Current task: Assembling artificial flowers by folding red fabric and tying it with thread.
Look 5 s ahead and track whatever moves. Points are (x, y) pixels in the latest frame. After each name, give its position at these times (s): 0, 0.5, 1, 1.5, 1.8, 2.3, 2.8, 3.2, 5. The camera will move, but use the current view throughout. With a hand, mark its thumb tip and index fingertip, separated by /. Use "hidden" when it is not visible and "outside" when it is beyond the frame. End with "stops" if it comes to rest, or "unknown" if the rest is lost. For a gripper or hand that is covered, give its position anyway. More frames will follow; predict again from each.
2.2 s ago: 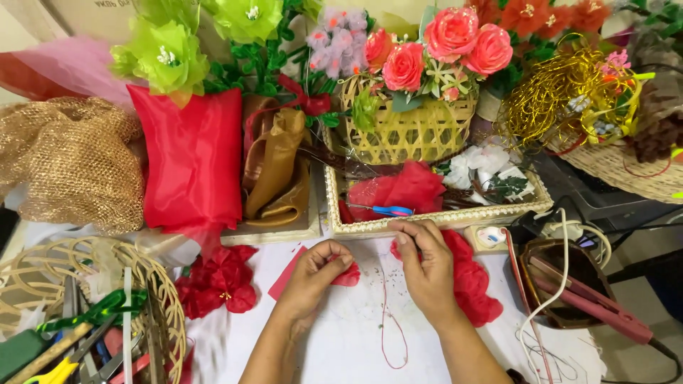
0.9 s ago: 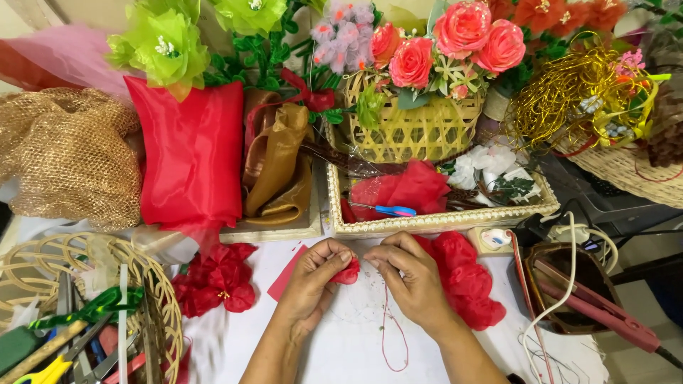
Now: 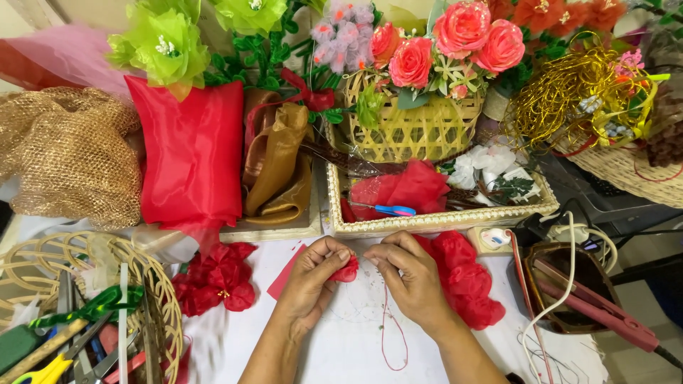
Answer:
small red fabric petal: (346, 269) (347, 268) (347, 270) (348, 269) (348, 269) (353, 272) (358, 277) (360, 272) (344, 261)
left hand: (347, 253)/(347, 255) (348, 253)/(348, 255) (349, 254)/(349, 257) (349, 254)/(349, 256) (350, 255)/(350, 257) (354, 257)/(355, 259) (361, 262)/(360, 263) (359, 259)/(359, 261) (344, 245)/(349, 244)
right hand: (378, 258)/(366, 254) (374, 258)/(366, 254) (368, 260)/(363, 257) (362, 264)/(362, 260) (363, 263)/(364, 260) (367, 263)/(369, 250) (367, 262)/(367, 257) (392, 261)/(386, 265) unknown

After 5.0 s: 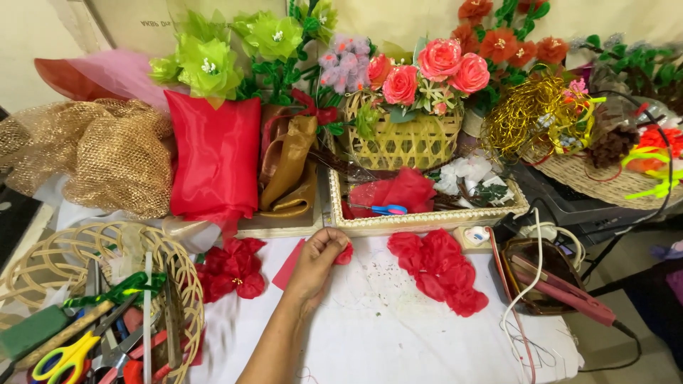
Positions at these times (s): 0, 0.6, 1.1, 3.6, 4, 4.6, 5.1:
small red fabric petal: (344, 253) (356, 266) (356, 267) (348, 256) (347, 248) (354, 245) (358, 248)
needle with red thread: hidden (380, 314) (382, 313) hidden (412, 331) (385, 299) (385, 294)
left hand: (344, 239)/(348, 238) (360, 254)/(361, 254) (365, 260)/(362, 263) (352, 253)/(356, 243) (352, 253)/(348, 230) (356, 253)/(349, 243) (351, 249)/(350, 244)

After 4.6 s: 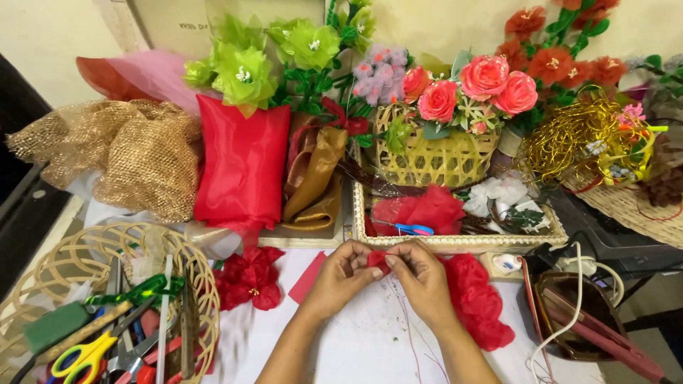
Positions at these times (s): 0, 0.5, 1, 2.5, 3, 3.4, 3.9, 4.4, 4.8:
small red fabric petal: (378, 262) (381, 265) (387, 262) (386, 271) (379, 260) (378, 262) (367, 259) (366, 269) (350, 261)
needle with red thread: (407, 323) (407, 318) (404, 313) (411, 328) (413, 335) (412, 330) (411, 328) (418, 332) (411, 332)
left hand: (379, 272)/(372, 260) (373, 265)/(373, 261) (374, 262)/(376, 254) (378, 268)/(376, 271) (369, 258)/(368, 260) (378, 266)/(376, 260) (370, 257)/(368, 259) (372, 265)/(374, 264) (351, 256)/(352, 255)
right hand: (390, 259)/(388, 256) (398, 262)/(396, 263) (394, 263)/(391, 258) (394, 262)/(390, 260) (383, 270)/(390, 256) (390, 268)/(390, 263) (395, 264)/(391, 261) (410, 268)/(401, 260) (436, 301)/(438, 267)

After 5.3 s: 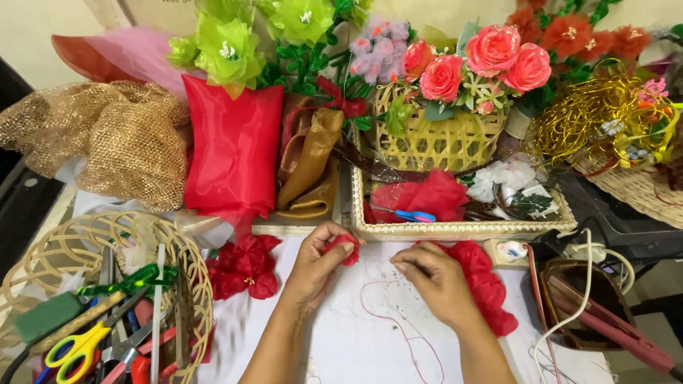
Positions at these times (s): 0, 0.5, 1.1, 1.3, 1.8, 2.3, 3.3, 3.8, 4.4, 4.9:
small red fabric petal: (345, 249) (351, 253) (349, 247) (351, 247) (355, 247) (361, 252) (358, 249) (358, 249) (350, 241) (349, 240)
small blue-handled scissors: (411, 215) (411, 215) (411, 215) (411, 215) (411, 215) (411, 215) (400, 219) (398, 223) (401, 238) (392, 256)
left hand: (352, 245)/(349, 242) (358, 247)/(356, 250) (357, 242)/(355, 243) (358, 243)/(357, 242) (360, 241)/(360, 244) (364, 243)/(368, 246) (361, 241)/(365, 242) (359, 239)/(365, 242) (348, 232)/(352, 234) (346, 231)/(350, 234)
right hand: (401, 265)/(395, 259) (391, 268)/(387, 268) (388, 267)/(385, 268) (389, 268)/(387, 270) (378, 263)/(384, 265) (415, 238)/(424, 216) (393, 248)/(399, 236) (411, 238)/(411, 215) (406, 255)/(408, 222) (391, 270)/(384, 241)

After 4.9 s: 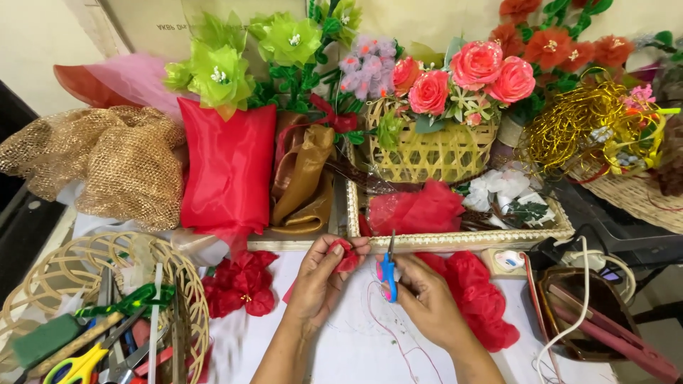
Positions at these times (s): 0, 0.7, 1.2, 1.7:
small blue-handled scissors: (388, 271) (375, 286) (377, 284) (392, 263)
left hand: (342, 247)/(346, 250) (348, 251)/(349, 253) stops
right hand: (388, 286)/(381, 256) (377, 304)/(365, 291) (376, 299)/(366, 282) (390, 286)/(393, 259)

